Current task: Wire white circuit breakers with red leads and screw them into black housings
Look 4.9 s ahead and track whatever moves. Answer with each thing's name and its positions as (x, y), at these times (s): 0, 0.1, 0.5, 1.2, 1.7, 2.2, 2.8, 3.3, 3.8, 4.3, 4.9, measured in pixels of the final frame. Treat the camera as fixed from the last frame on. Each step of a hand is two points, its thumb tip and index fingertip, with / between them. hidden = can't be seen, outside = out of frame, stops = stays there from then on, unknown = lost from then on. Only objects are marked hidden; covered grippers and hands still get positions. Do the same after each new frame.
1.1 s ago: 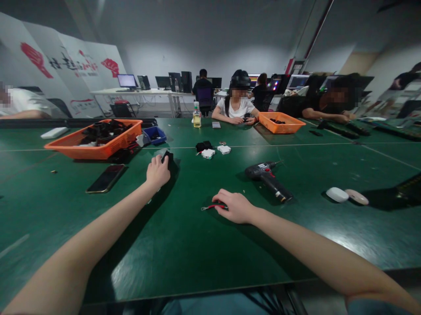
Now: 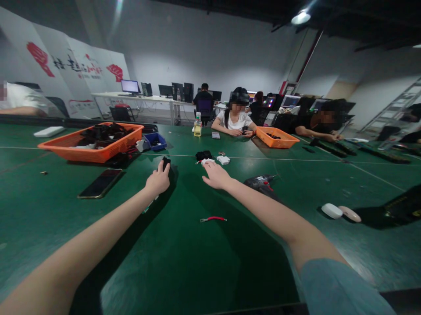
white circuit breaker: (208, 162) (205, 162) (208, 176) (219, 191) (217, 191) (217, 199) (220, 211) stops
red lead with metal terminals: (199, 161) (199, 161) (199, 161) (199, 161) (199, 161) (199, 161) (199, 161) (200, 162) (204, 170) (212, 200) (214, 201)
black plastic housing: (166, 165) (165, 165) (164, 166) (166, 165) (166, 167) (159, 171) hidden hidden (150, 180) (149, 182) (151, 179)
left hand: (168, 177)/(169, 164) (166, 178)/(169, 164) (162, 179)/(168, 164) (168, 176)/(170, 165) (170, 176)/(170, 166) (168, 175)/(167, 164) (164, 174)/(165, 165) (163, 173)/(163, 169) (164, 174)/(163, 166) (164, 174)/(162, 169) (168, 175)/(162, 171)
right hand: (204, 178)/(203, 168) (202, 171)/(203, 161) (205, 183)/(205, 176) (220, 205)/(215, 192) (220, 204)/(214, 192) (215, 211)/(214, 202) (203, 167)/(203, 165) (200, 165)/(198, 160) (203, 170)/(204, 169) (210, 200)/(215, 201) (214, 199)/(215, 201)

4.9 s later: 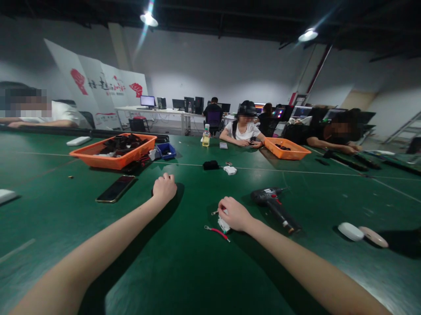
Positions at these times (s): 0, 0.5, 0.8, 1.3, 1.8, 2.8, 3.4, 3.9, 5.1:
black plastic housing: (210, 164) (210, 164) (210, 164) (210, 164) (210, 164) (210, 164) (210, 164) (211, 166) (221, 204)
black plastic housing: (160, 186) (161, 187) (161, 187) (169, 187) (171, 188) (166, 188) stops
left hand: (176, 183)/(171, 179) (176, 183)/(171, 179) (176, 183)/(171, 179) (181, 186)/(180, 179) (182, 189)/(184, 182) (182, 187)/(182, 183) (182, 185)/(179, 186) (180, 185)/(179, 184) (185, 183)/(179, 184)
right hand: (219, 209)/(220, 211) (219, 209)/(220, 212) (219, 209)/(221, 212) (220, 209)/(221, 212) (219, 209)/(221, 211) (219, 209)/(221, 212) (211, 186)/(213, 184) (211, 169)/(209, 162) (228, 202)/(225, 201)

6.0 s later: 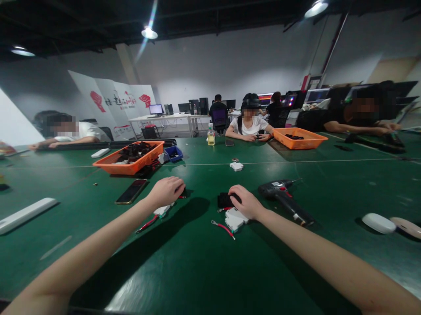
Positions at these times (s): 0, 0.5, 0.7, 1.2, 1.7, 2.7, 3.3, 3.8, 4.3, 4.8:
black plastic housing: (176, 191) (175, 190) (175, 190) (175, 190) (175, 190) (175, 190) (187, 182) (216, 165) (221, 161) (218, 161)
white circuit breaker: (162, 210) (165, 205) (165, 205) (165, 204) (165, 207) (168, 204) hidden hidden hidden (219, 169)
red lead with metal terminals: (180, 197) (180, 197) (180, 197) (180, 197) (180, 197) (180, 197) (189, 189) (219, 170) hidden hidden
left hand: (185, 186)/(183, 188) (169, 210)/(175, 204) (168, 211)/(175, 203) (167, 213)/(176, 204) (169, 216)/(177, 203) (173, 209)/(178, 190) (187, 195)/(190, 181) (220, 174)/(219, 164) (228, 169)/(224, 160) (213, 195)/(215, 188)

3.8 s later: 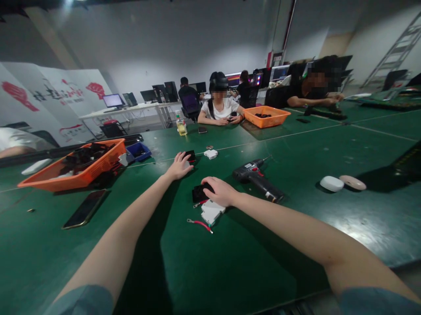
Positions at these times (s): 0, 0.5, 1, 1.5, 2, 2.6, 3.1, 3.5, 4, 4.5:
left hand: (192, 166)/(190, 155) (200, 159)/(196, 150) (183, 193)/(185, 184) (183, 224)/(174, 233) stops

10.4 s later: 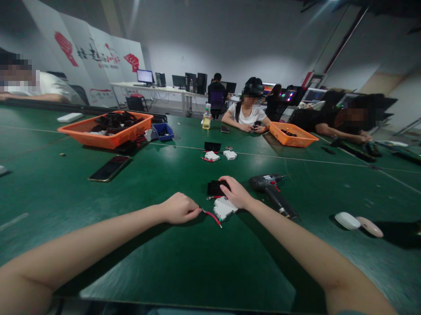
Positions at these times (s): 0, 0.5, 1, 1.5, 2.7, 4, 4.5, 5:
black plastic housing: (218, 188) (218, 188) (218, 188) (218, 188) (218, 187) (231, 187) stops
left hand: (201, 211)/(190, 216) (200, 211)/(190, 216) (201, 211)/(189, 216) (201, 211)/(189, 215) (198, 212)/(199, 210) stops
right hand: (221, 185)/(219, 181) (222, 185)/(218, 181) (222, 186)/(218, 181) (221, 185)/(219, 181) (221, 185)/(218, 181) (236, 193)/(226, 178) (231, 217)/(218, 195) (229, 215)/(228, 204)

